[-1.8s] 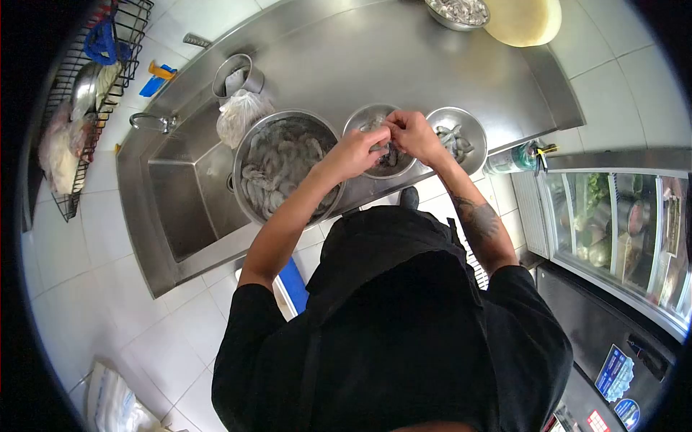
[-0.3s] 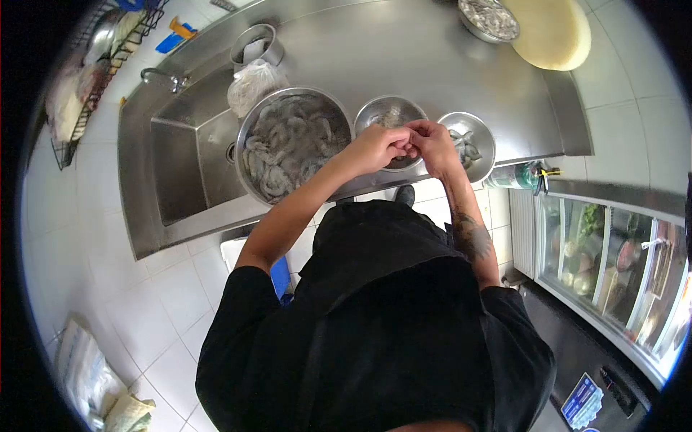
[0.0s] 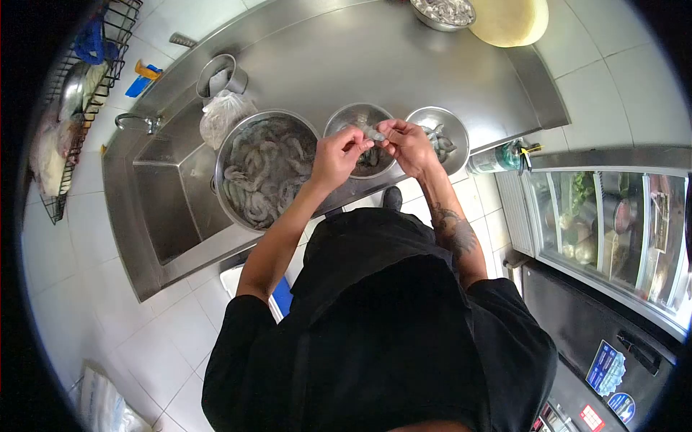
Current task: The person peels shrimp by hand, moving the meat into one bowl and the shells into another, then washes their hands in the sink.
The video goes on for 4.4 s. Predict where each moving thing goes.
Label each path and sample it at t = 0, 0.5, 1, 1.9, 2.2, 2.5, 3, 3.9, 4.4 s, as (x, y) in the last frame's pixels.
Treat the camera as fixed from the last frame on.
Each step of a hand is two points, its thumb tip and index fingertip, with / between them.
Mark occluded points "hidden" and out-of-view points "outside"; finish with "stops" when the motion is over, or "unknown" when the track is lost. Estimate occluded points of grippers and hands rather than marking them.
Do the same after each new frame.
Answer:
raw grey shrimp: (374, 134) (455, 137) hidden hidden hidden hidden hidden hidden hidden
raw grey shrimp: hidden hidden hidden (346, 129) (359, 127) (363, 134) (377, 133) (373, 133) (377, 141)
left hand: (370, 141)/(358, 142) (318, 137)/(316, 120) (289, 209)/(280, 203) (343, 123)/(341, 117) (356, 124)/(348, 121) (366, 139)/(368, 128) (367, 133)/(366, 131) (363, 136)/(362, 134) (369, 139)/(366, 136)
right hand: (385, 123)/(380, 123) (447, 133)/(453, 125) (348, 156)/(348, 150) (353, 131)/(354, 128) (367, 139)/(370, 122) (375, 146)/(375, 140) (413, 146)/(411, 150) (387, 135)/(383, 132) (380, 140)/(376, 136)

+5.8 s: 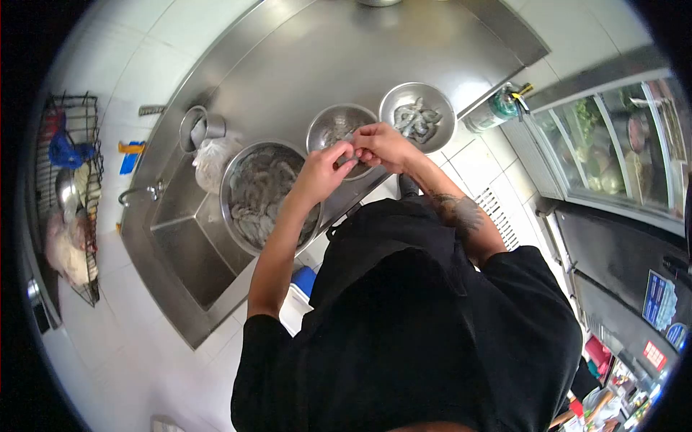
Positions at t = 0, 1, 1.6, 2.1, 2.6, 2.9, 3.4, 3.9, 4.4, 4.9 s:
raw grey shrimp: (351, 153) (348, 154) (354, 149) (351, 149) (350, 152) (371, 146) hidden hidden hidden hidden
left hand: (351, 162)/(350, 149) (345, 160)/(339, 158) (357, 156)/(344, 158) (349, 159)/(338, 157) (346, 159)/(338, 155) (334, 150)/(325, 145) (344, 136)/(345, 119) (419, 106)/(423, 101) (314, 153)/(305, 141) (271, 212)/(266, 206)
right hand: (352, 141)/(355, 145) (351, 141)/(352, 147) (355, 136)/(352, 142) (357, 130)/(356, 135) (354, 143)/(356, 142) (384, 143)/(382, 139) (424, 127)/(425, 124) (436, 132)/(439, 133) (357, 136)/(358, 128) (286, 199)/(290, 195)

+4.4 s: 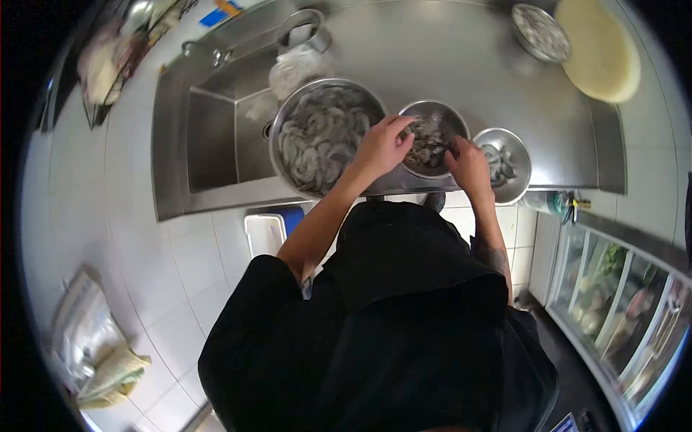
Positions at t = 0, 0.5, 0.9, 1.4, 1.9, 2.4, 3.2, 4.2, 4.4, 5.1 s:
raw grey shrimp: hidden hidden hidden (323, 138) (323, 116) (324, 96) (434, 140) (428, 143) (395, 122) (431, 138)
left hand: (410, 134)/(409, 117) (325, 151)/(324, 143) (328, 147)/(334, 132) (323, 141)/(325, 133) (319, 120)/(315, 111) (325, 98)/(318, 94) (428, 150)/(430, 145) (419, 136)/(420, 134) (392, 117)/(393, 116) (422, 135)/(423, 131)
right hand: (451, 147)/(456, 141) (348, 151)/(354, 149) (342, 152)/(346, 143) (330, 153)/(336, 146) (316, 131)/(321, 130) (352, 133)/(348, 136) (435, 146)/(443, 146) (442, 140)/(446, 160) (457, 136)/(453, 144) (434, 140)/(429, 138)

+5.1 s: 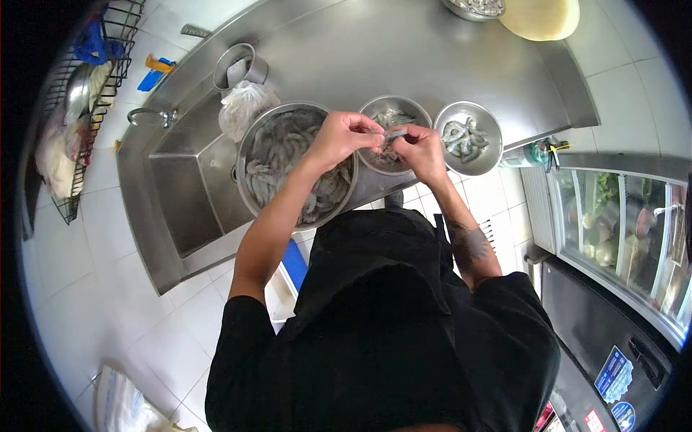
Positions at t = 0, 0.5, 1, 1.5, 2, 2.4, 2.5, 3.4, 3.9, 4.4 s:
raw grey shrimp: (391, 135) (388, 135) (404, 136) (403, 138) (413, 134) (421, 132) (419, 135) (475, 129) hidden hidden
raw grey shrimp: hidden hidden hidden hidden hidden hidden hidden hidden (303, 164) (314, 130)
left hand: (382, 135)/(381, 130) (376, 133)/(377, 131) (398, 149)/(403, 131) (396, 143)/(393, 137) (405, 137)/(393, 136) (397, 135)/(384, 136) (398, 134)/(382, 136) (297, 157)/(293, 150) (303, 169)/(298, 156) (318, 131)/(318, 125)
right hand: (395, 136)/(389, 136) (400, 124)/(397, 116) (401, 126)/(399, 133) (407, 123)/(404, 132) (426, 121)/(421, 125) (417, 142)/(417, 125) (416, 144)/(416, 125) (475, 126)/(479, 117) (343, 159)/(343, 154) (332, 145)/(330, 128)

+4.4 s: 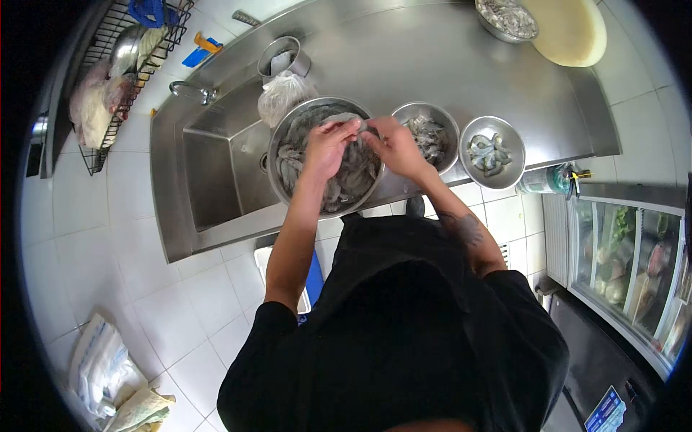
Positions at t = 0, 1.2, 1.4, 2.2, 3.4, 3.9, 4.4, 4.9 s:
raw grey shrimp: (348, 120) (400, 114) (404, 125) (397, 131) (433, 140) (429, 134) (441, 137) (450, 149)
left hand: (352, 121)/(353, 116) (399, 113)/(396, 106) (408, 127)/(408, 118) (388, 130)/(384, 126) (421, 145)/(428, 138) (423, 145)/(419, 140) (429, 153)/(428, 146) (423, 155)/(427, 142)
right hand: (363, 136)/(363, 120) (428, 130)/(434, 117) (421, 136)/(422, 129) (440, 137)/(444, 133) (433, 128)/(431, 135) (452, 126)/(449, 130) (437, 140)/(438, 140) (464, 142)/(461, 139)

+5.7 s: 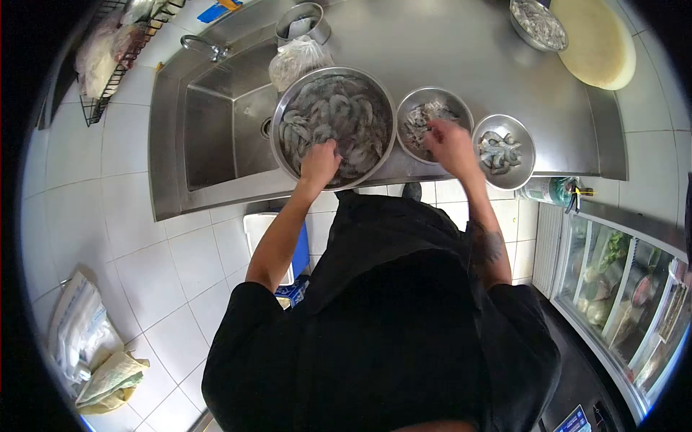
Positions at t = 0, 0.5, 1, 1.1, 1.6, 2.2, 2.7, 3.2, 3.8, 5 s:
raw grey shrimp: hidden (331, 139) (398, 100) (417, 100) (431, 101) (429, 125) (429, 109) (438, 133) (447, 135) hidden
left hand: (341, 155)/(331, 148) (335, 142)/(327, 139) (395, 108)/(396, 103) (422, 102)/(420, 91) (429, 98)/(424, 94) (422, 120)/(423, 116) (420, 107)/(419, 107) (439, 137)/(448, 125) (441, 142)/(439, 136) (347, 150)/(343, 140)
right hand: (428, 131)/(431, 121) (382, 135)/(383, 127) (413, 107)/(412, 95) (431, 109)/(430, 97) (433, 127)/(435, 121) (440, 129)/(439, 128) (487, 121)/(475, 130) (445, 116)/(443, 126) (452, 124)/(449, 133) (393, 135)/(392, 120)

